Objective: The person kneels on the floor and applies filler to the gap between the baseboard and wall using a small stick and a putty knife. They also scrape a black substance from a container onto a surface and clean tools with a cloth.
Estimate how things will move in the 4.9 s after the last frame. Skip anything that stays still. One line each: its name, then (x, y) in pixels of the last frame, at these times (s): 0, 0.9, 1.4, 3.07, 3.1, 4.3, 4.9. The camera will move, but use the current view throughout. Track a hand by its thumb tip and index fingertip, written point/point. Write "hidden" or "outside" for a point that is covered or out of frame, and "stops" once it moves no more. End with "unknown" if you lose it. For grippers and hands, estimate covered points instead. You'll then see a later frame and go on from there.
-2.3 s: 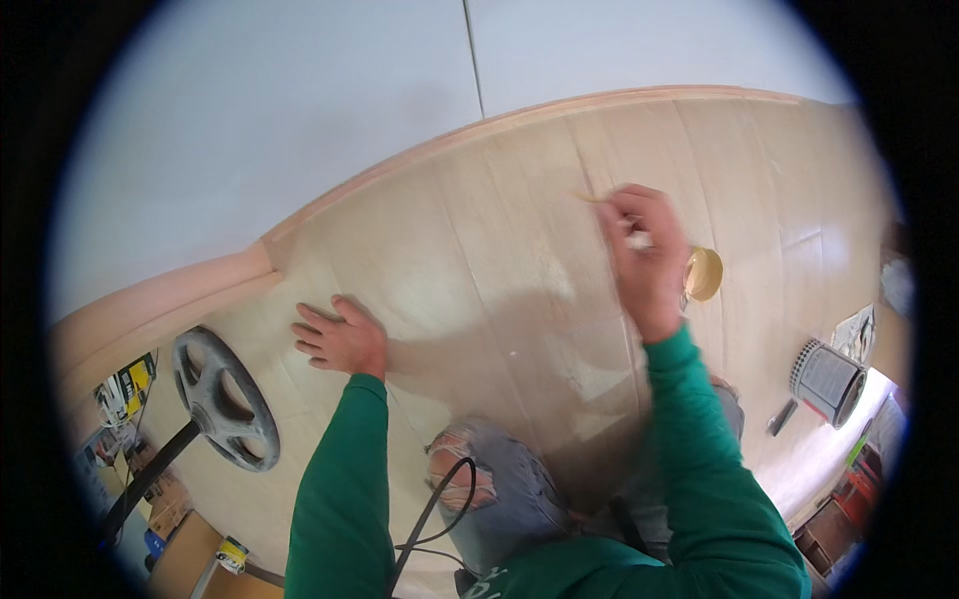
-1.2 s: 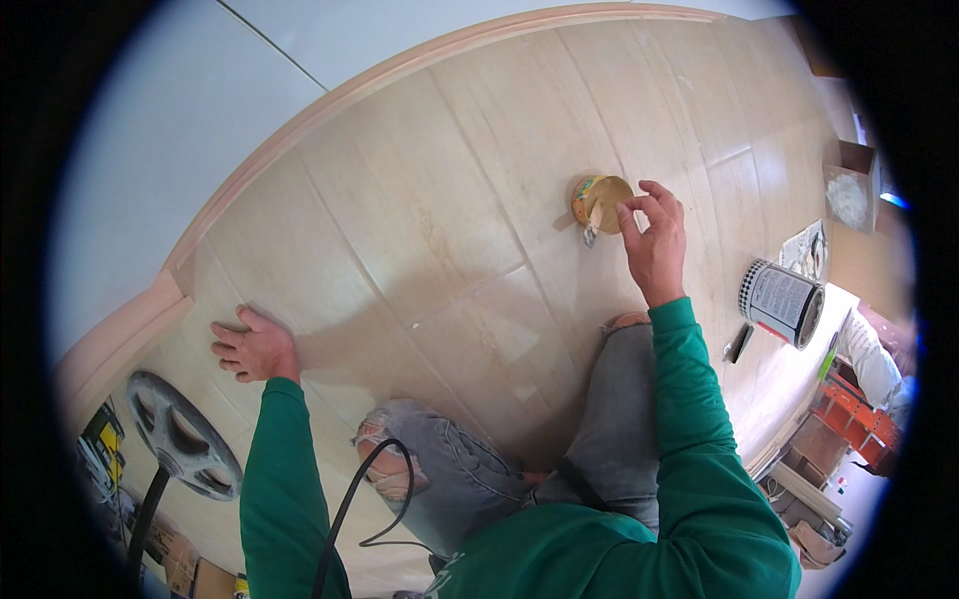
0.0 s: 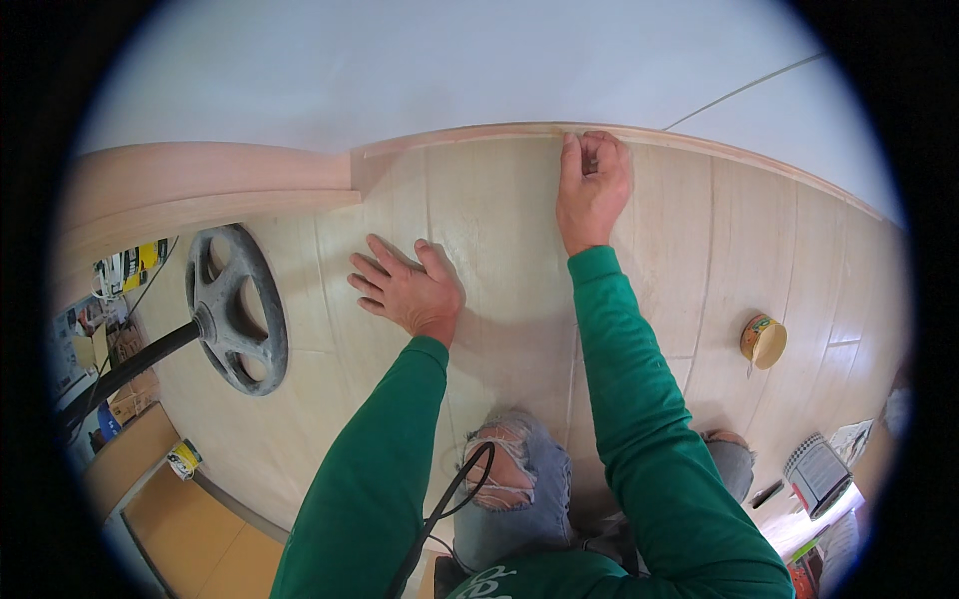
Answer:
small wooden stick: (571, 135) (558, 131) hidden (450, 134) (460, 138) (773, 346) (795, 340)
left hand: (422, 244)/(368, 241) (423, 242)/(368, 239) (425, 242)/(371, 238) (428, 243)/(372, 240) (427, 243)/(371, 241) (404, 237)/(355, 235) (409, 244)/(360, 244)
right hand: (569, 140)/(577, 146) (557, 138)/(565, 143) (486, 146)/(493, 145) (446, 146)/(455, 149) (457, 144)/(466, 149) (777, 348)/(780, 348) (801, 349)/(801, 346)

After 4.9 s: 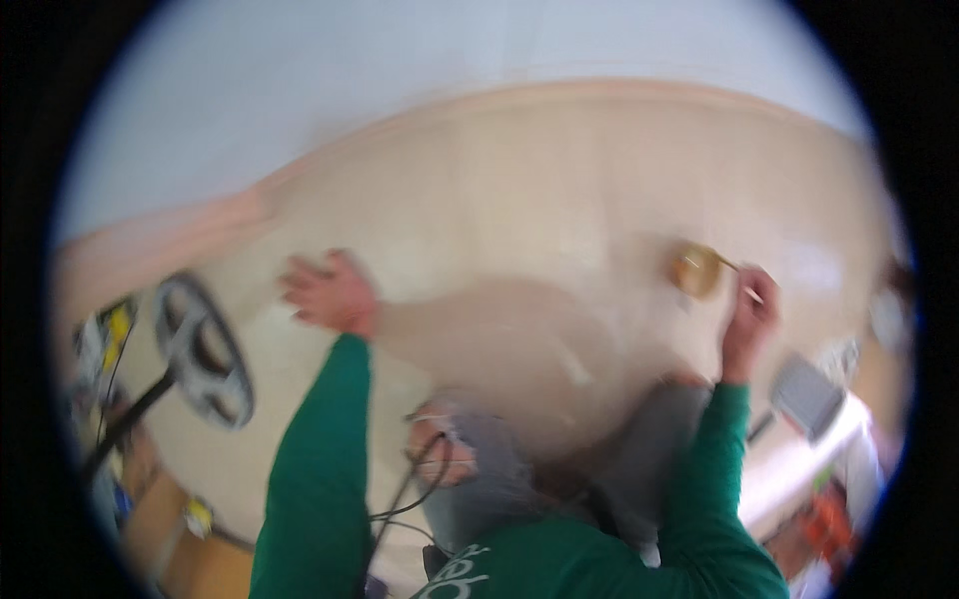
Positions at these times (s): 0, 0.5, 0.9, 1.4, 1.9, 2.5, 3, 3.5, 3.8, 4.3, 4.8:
small wooden stick: (733, 267) (312, 169) (321, 164) (331, 158) (365, 143) hidden hidden hidden (405, 127) (452, 126) (505, 128)
left hand: (333, 252)/(290, 262) (351, 250)/(301, 256) (352, 256)/(305, 255) (352, 250)/(303, 257) (351, 250)/(302, 257) (356, 253)/(307, 258) (358, 254)/(308, 257) (351, 251)/(301, 259) unknown
right hand: (742, 275)/(741, 271) (320, 176)/(326, 175) (292, 179)/(298, 180) (327, 168)/(336, 171) (368, 148)/(375, 155) (300, 180)/(311, 182) (283, 178)/(292, 177) (302, 170)/(311, 171) (408, 136)/(414, 144) (319, 166)/(327, 168) (505, 145)/(511, 153)

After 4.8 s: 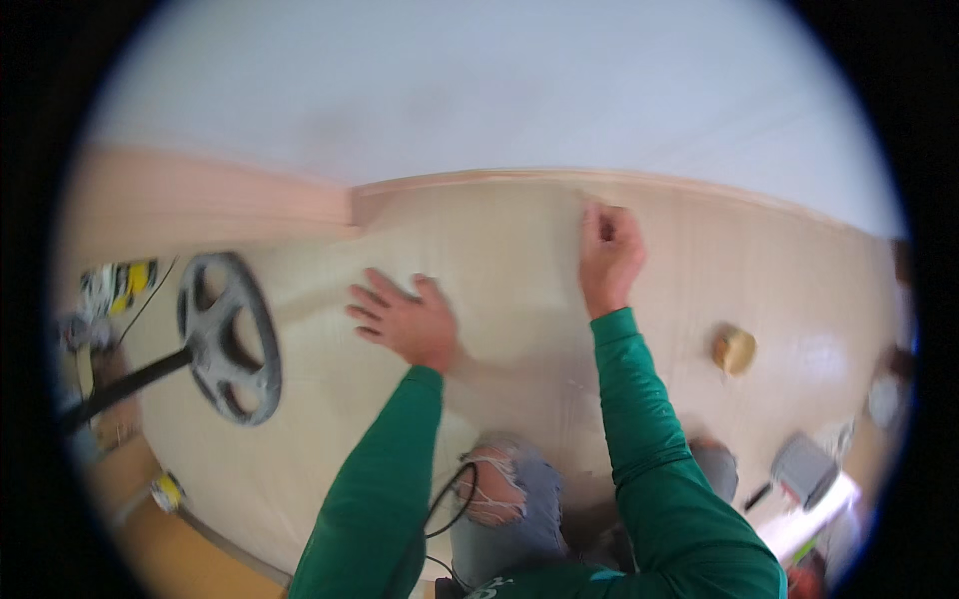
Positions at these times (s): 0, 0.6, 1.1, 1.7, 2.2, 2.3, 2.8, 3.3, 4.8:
small wooden stick: (590, 198) (822, 445) (835, 461) (875, 467) (826, 477) (821, 468) (805, 462) (886, 466) (805, 378)
round white stained cloth: hidden (838, 458) (838, 458) (838, 458) (838, 458) (838, 458) (819, 452) (889, 457) (801, 374)
left hand: (415, 278)/(364, 272) (379, 262)/(342, 262) (683, 288)/(666, 296) (763, 308)/(727, 318) (760, 304)/(723, 313) (759, 306)/(723, 313) (727, 322)/(685, 327) (732, 317)/(701, 327) (524, 486)/(468, 465)
right hand: (588, 213)/(593, 221) (811, 450)/(803, 450) (814, 466)/(809, 463) (851, 478)/(851, 472) (818, 484)/(815, 479) (812, 476)/(809, 471) (798, 467)/(796, 463) (881, 472)/(881, 461) (738, 540)/(745, 510)

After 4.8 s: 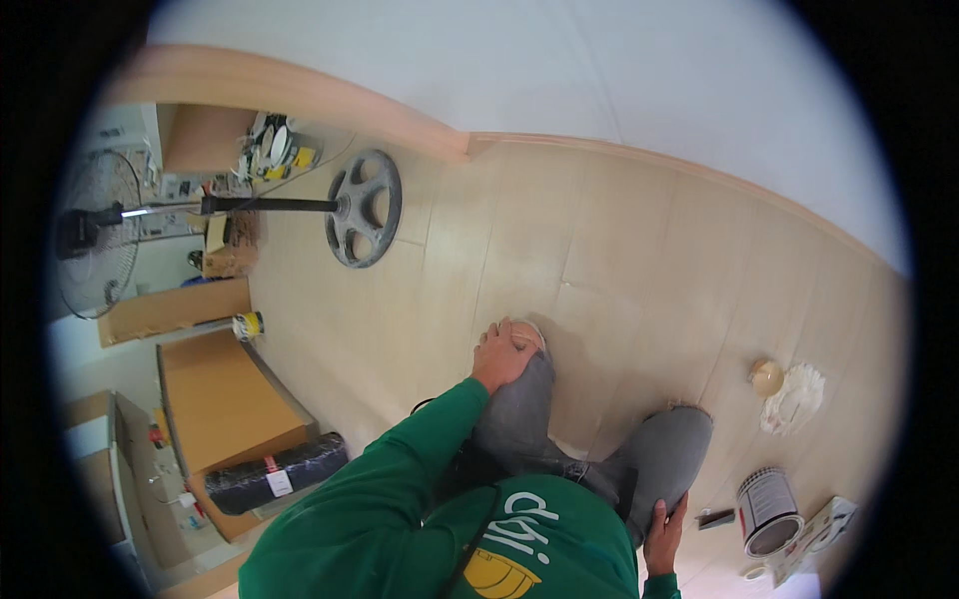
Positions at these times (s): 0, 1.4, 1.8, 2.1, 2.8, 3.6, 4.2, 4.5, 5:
pale gray-green utility knife: (790, 576) (790, 576) (790, 576) (790, 576) (786, 576) outside (696, 597) (674, 562) (623, 276)
left hand: (535, 347)/(508, 319) (551, 364)/(528, 329) (571, 354)/(552, 316) (620, 381)/(632, 348) (800, 437)/(839, 419) (820, 471)/(833, 450) (716, 576)/(733, 563) (677, 550)/(695, 553) (509, 233)/(481, 229)
right hand: (663, 503)/(685, 491) (657, 463)/(691, 452) (612, 538)/(620, 535) (628, 553)/(632, 555) (775, 573)/(787, 574) outside (725, 577)/(707, 564) (714, 550)/(680, 536) (629, 303)/(644, 284)

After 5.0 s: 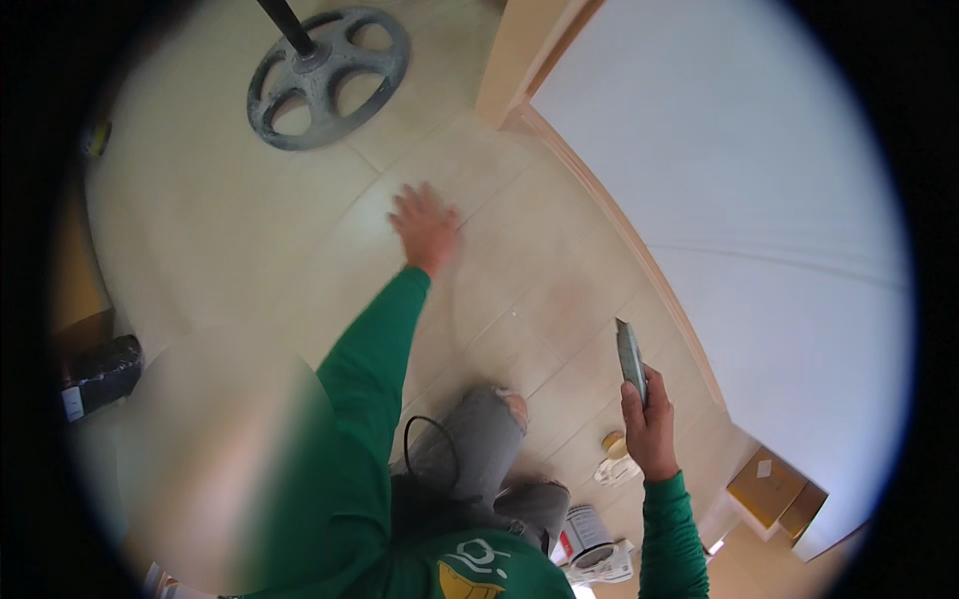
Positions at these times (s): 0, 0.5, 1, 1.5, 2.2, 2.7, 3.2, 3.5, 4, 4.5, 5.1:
pale gray-green utility knife: (631, 364) (557, 151) (547, 125) (547, 122) (547, 120) (556, 414) (685, 551) (773, 566) (763, 560) (744, 554) (698, 538)
left hand: (453, 209)/(421, 185) (437, 192)/(403, 167) unknown
right hand: (626, 387)/(633, 371) (563, 172)/(574, 159) (554, 143)/(564, 135) (550, 139)/(564, 133) (552, 137)/(564, 134) (576, 459)/(582, 447) (615, 525)/(637, 507) (664, 526)/(682, 510) (685, 531)/(676, 517) (639, 561)/(641, 555) (674, 495)/(673, 483)

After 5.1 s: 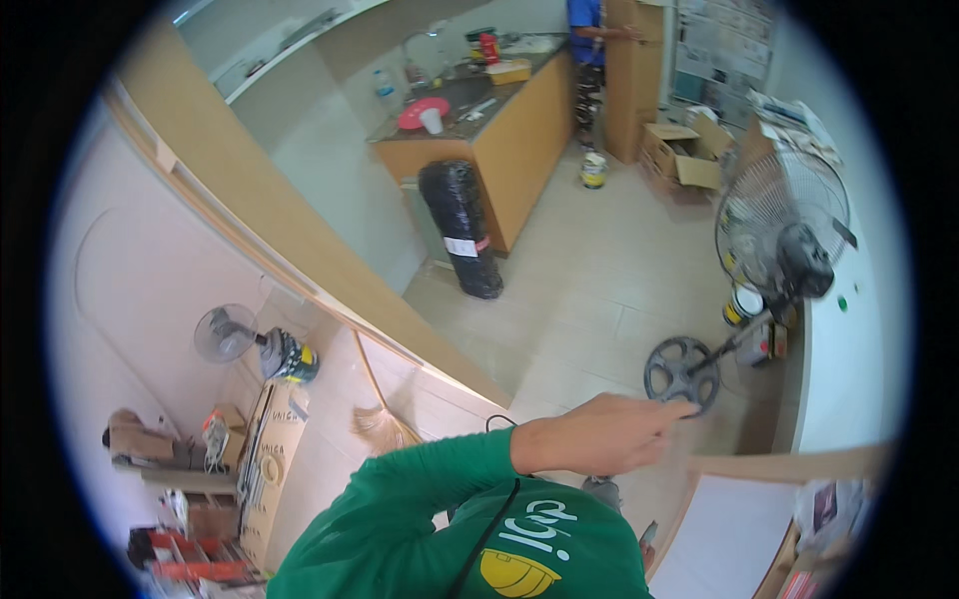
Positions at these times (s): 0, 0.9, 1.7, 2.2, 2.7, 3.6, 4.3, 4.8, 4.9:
pale gray-green utility knife: (647, 538) (577, 403) (546, 388) (570, 244) (501, 174) (477, 161) (512, 294) (552, 468) (561, 494)
gray utility knife with dark blade: (481, 108) (481, 108) (481, 108) (481, 108) (481, 108) (476, 110) (482, 252) (479, 408) (475, 439)
left hand: (659, 457)/(691, 419) (482, 480)/(463, 457) (479, 466)/(469, 443) (550, 281)/(540, 271) (493, 175)/(503, 179) (472, 153)/(468, 167) (507, 299)/(491, 295) (558, 482)/(526, 474) (567, 509)/(533, 502)
right hand: (640, 541)/(638, 546) (576, 392)/(577, 412) (546, 376)/(540, 394) (572, 237)/(563, 254) (504, 166)/(498, 166) (477, 113)/(472, 106) (488, 247)/(471, 252) (457, 418)/(493, 424) (450, 449)/(489, 456)

